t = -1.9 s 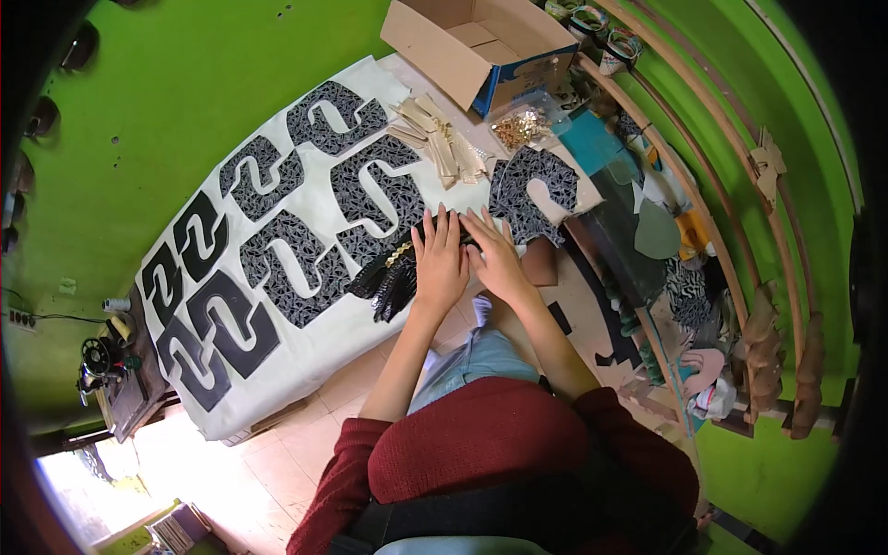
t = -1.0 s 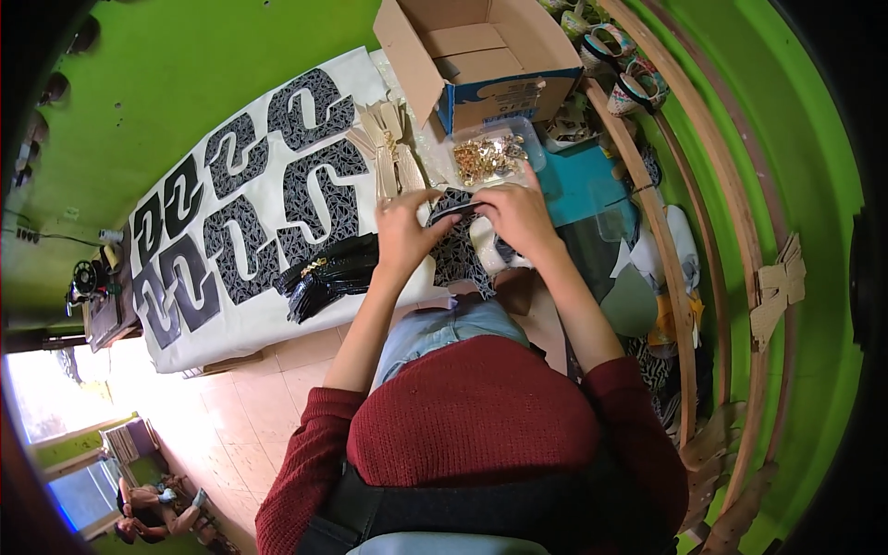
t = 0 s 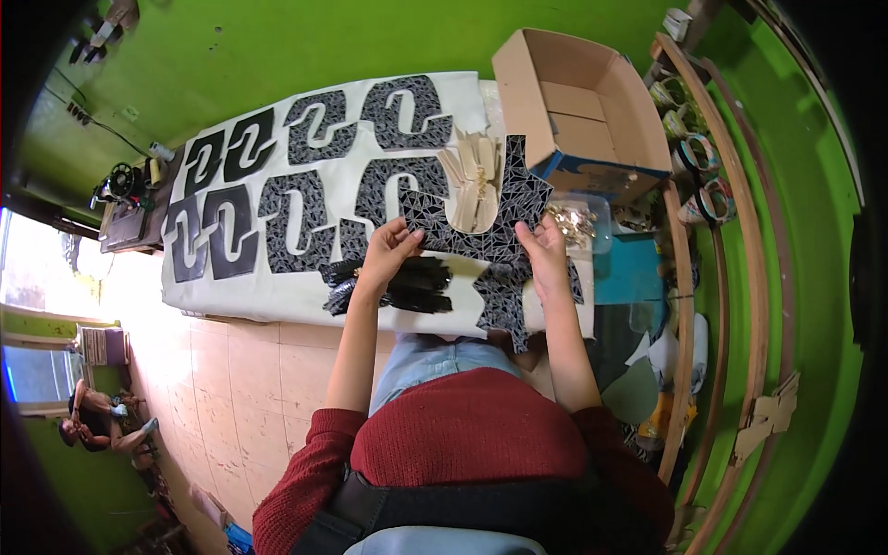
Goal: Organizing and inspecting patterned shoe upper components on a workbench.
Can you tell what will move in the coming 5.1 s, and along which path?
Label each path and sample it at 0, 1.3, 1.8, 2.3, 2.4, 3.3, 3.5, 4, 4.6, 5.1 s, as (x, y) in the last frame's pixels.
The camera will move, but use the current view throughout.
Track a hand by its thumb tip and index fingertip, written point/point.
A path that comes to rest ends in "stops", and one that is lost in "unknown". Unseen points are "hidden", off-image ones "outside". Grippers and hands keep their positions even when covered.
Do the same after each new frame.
black patterned U-shaped shoe upper: (488, 241) (406, 150) (404, 146) (408, 150) (408, 149) (405, 150) (403, 149) stops
left hand: (425, 236)/(424, 230) (380, 156)/(367, 146) (378, 150)/(365, 137) (383, 153)/(370, 140) (382, 153)/(369, 140) (382, 163)/(375, 151) (382, 162)/(373, 143) (398, 138)/(392, 121) (404, 149)/(394, 130) (402, 148)/(393, 127)
right hand: (516, 223)/(522, 204) (443, 135)/(453, 124) (442, 133)/(448, 122) (449, 138)/(453, 129) (448, 138)/(452, 130) (443, 140)/(448, 130) (443, 140)/(447, 133) (422, 130)/(432, 112) (414, 134)/(431, 114) (415, 133)/(434, 114)

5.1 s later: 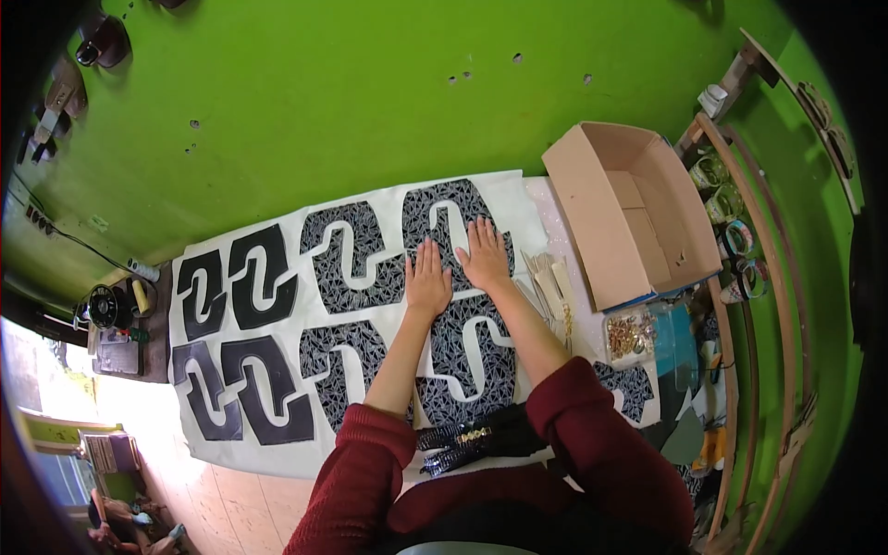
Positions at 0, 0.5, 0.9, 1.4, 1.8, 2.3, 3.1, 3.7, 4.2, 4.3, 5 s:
black patterned U-shaped shoe upper: (627, 379) (627, 379) (627, 379) (627, 379) (627, 379) (620, 385) (572, 402) (455, 399) (360, 376) (362, 373) (358, 398)
left hand: (448, 269)/(431, 242) (447, 262)/(432, 237) (534, 282)/(524, 240) (596, 401)/(600, 367) (588, 402)/(594, 364) (599, 401)/(596, 390) (555, 402)/(544, 398) (404, 395)/(401, 382) (315, 366)/(311, 358) (312, 360)/(310, 353) (315, 400)/(308, 387)
right hand: (457, 249)/(473, 221) (474, 214)/(473, 210) (538, 281)/(532, 258) (622, 390)/(622, 375) (610, 397)/(629, 370) (632, 391)/(655, 361) (629, 401)/(617, 368) (502, 371)/(504, 371) (392, 350)/(398, 349) (389, 348)/(393, 343) (390, 369)/(395, 355)

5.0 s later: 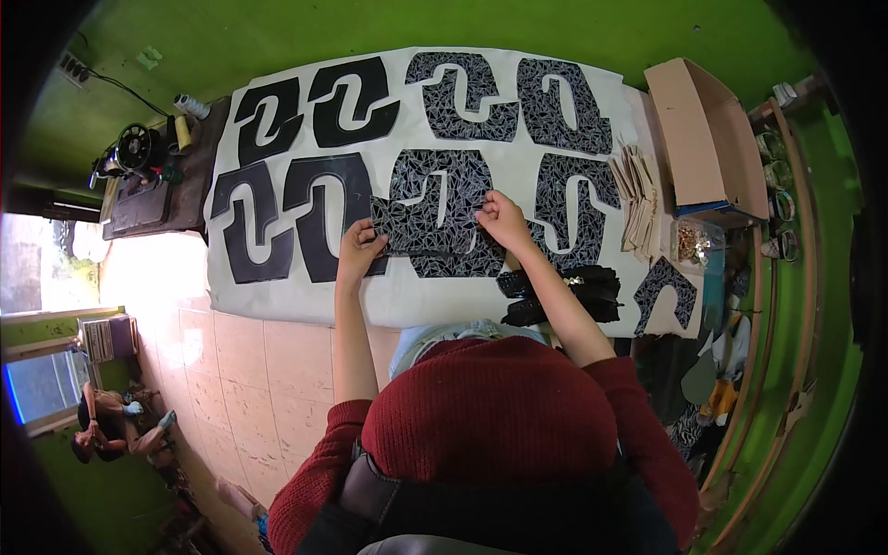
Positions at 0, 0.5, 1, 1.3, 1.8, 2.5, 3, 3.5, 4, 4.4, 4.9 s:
black patterned U-shaped shoe upper: (436, 240) (447, 217) (477, 163) (459, 146) (447, 155) (488, 168) (445, 161) stops
left hand: (387, 236)/(379, 223) (392, 192)/(387, 190) (481, 168)/(464, 127) (434, 190)/(432, 177) (410, 196)/(408, 192) (458, 218)/(450, 205) (399, 208)/(394, 196) (397, 217)/(386, 203) (397, 214)/(387, 201) (400, 213)/(388, 200) (401, 213)/(384, 189)
right hand: (476, 214)/(482, 202) (486, 201)/(496, 189) (491, 153)/(485, 138) (509, 140)/(512, 125) (494, 173)/(497, 168) (532, 178)/(536, 172) (483, 179)/(489, 171) (480, 176)/(484, 168) (480, 173)/(485, 168) stops

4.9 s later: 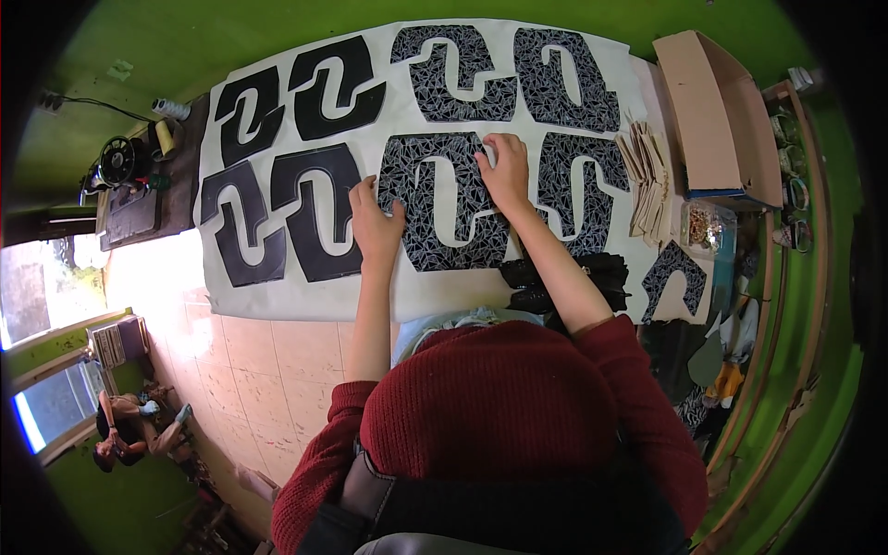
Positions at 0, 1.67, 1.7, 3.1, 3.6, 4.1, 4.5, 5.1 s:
black patterned U-shaped shoe upper: (673, 258) (673, 258) (673, 258) (669, 266) (698, 258) (653, 191) (503, 207) (461, 251)
left hand: (395, 202)/(375, 179) (428, 155)/(419, 129) (434, 156)/(424, 129) (651, 280)/(654, 242) (683, 271)/(677, 264) (624, 194)/(613, 169) (488, 203)/(487, 173) (412, 230)/(406, 218)
right hand: (481, 154)/(488, 142) (500, 142)/(489, 132) (516, 145)/(505, 134) (676, 282)/(681, 278) (715, 276)/(718, 258) (675, 207)/(684, 175) (502, 199)/(494, 162) (492, 224)/(497, 203)

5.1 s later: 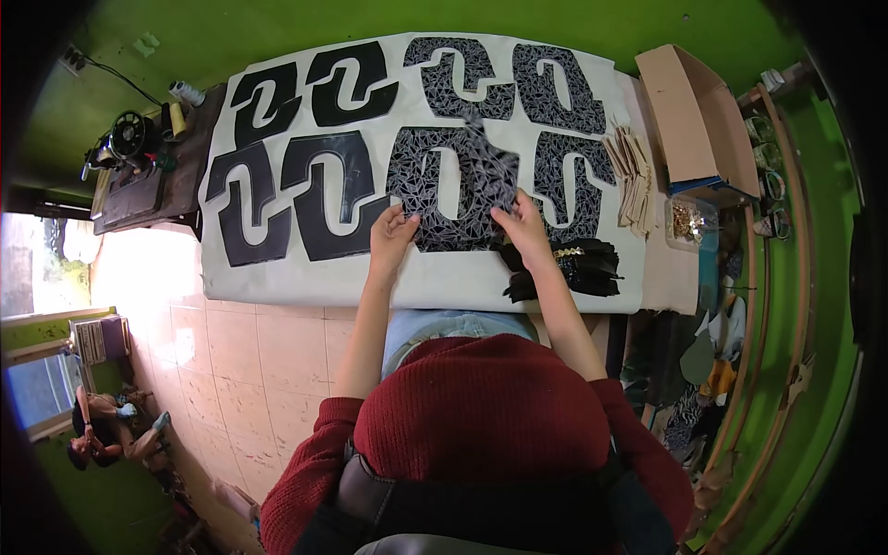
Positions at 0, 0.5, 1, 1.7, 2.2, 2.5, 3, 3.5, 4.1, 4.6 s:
left hand: (416, 214)/(410, 206) (421, 231)/(408, 223) (417, 229)/(406, 223) (418, 241)/(403, 225) (416, 236)/(397, 208) (445, 226)/(432, 196) (444, 226)/(429, 196) (449, 218)/(436, 192) (442, 215)/(433, 190) (490, 260)/(491, 253)
right hand: (492, 209)/(496, 191) (500, 219)/(512, 196) (495, 205)/(503, 186) (497, 217)/(508, 200) (484, 220)/(499, 185) (452, 234)/(479, 191) (453, 231)/(477, 192) (446, 209)/(478, 183) (440, 210)/(466, 180) (564, 223)/(559, 208)

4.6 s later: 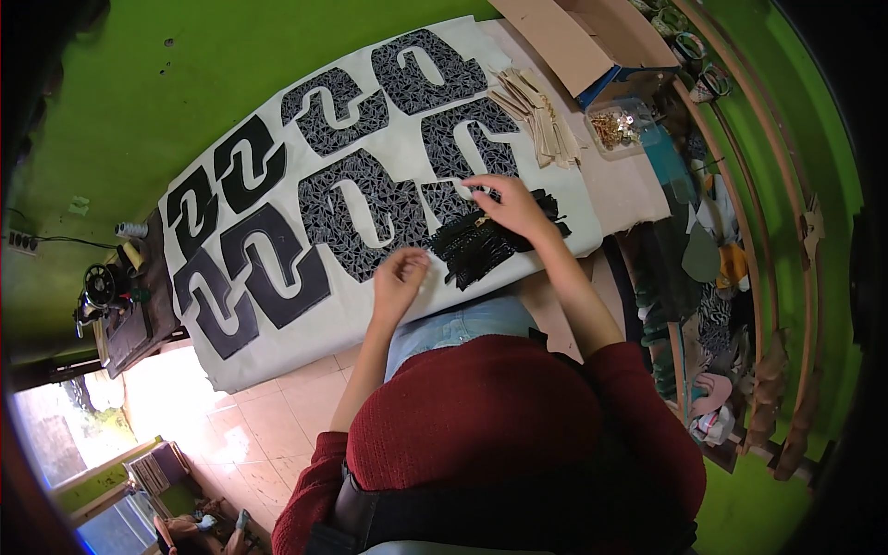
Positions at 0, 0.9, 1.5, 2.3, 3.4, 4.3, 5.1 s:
bundle of black straps with gold ornaments: (493, 234) (490, 246) (500, 248) (619, 188) (613, 168) (624, 170) (624, 170)
left hand: (423, 262)/(423, 255) (492, 265)/(496, 263) (513, 268)/(507, 262) (618, 213)/(609, 213) (602, 201)/(609, 163) (538, 136)/(515, 128) (539, 136)/(527, 138)
right hand: (476, 195)/(466, 183) (498, 259)/(491, 220) (527, 270)/(501, 230) (642, 204)/(621, 171) (630, 190)/(630, 158) (563, 137)/(560, 121) (525, 129)/(529, 124)

